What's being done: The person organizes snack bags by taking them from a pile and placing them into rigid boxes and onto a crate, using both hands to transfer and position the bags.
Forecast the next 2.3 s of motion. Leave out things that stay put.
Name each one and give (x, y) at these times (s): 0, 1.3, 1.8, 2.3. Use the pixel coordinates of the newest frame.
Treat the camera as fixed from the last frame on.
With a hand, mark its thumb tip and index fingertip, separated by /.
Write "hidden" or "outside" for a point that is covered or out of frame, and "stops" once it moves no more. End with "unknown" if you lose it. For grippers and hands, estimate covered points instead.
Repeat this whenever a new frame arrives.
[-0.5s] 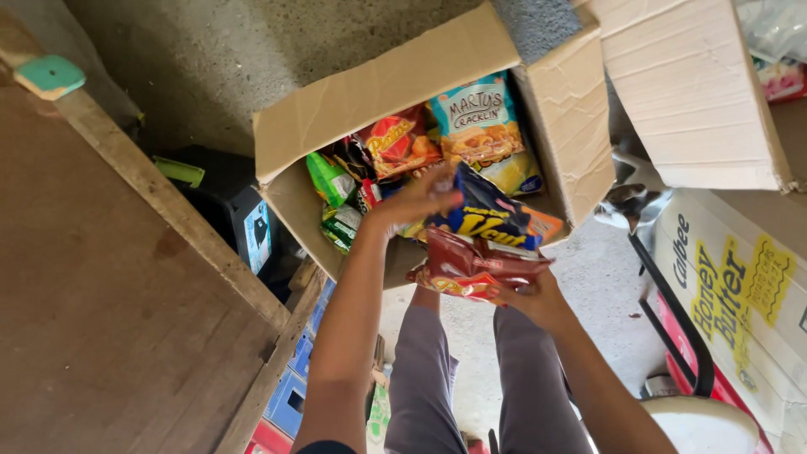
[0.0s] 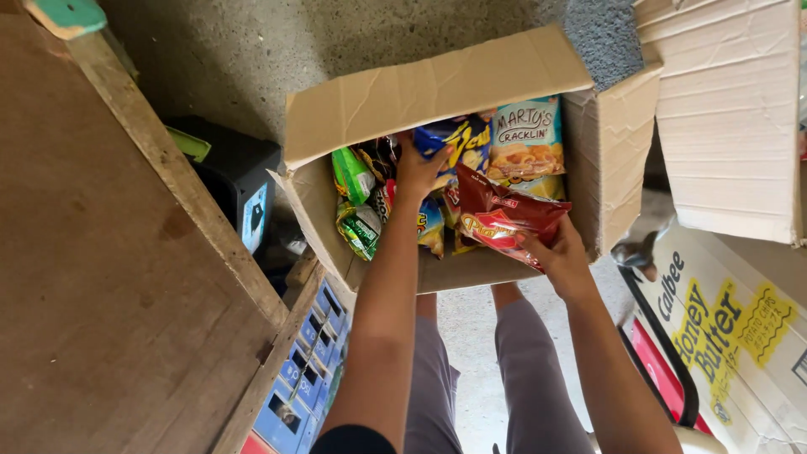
dark blue Vcut chip bag: (455, 143) (501, 206) stops
maroon snack bag: (506, 219) (509, 269) stops
left hand: (450, 145)/(419, 125) (422, 242)/(404, 209) outside unknown
right hand: (522, 236)/(533, 209) (543, 284)/(556, 255) unknown

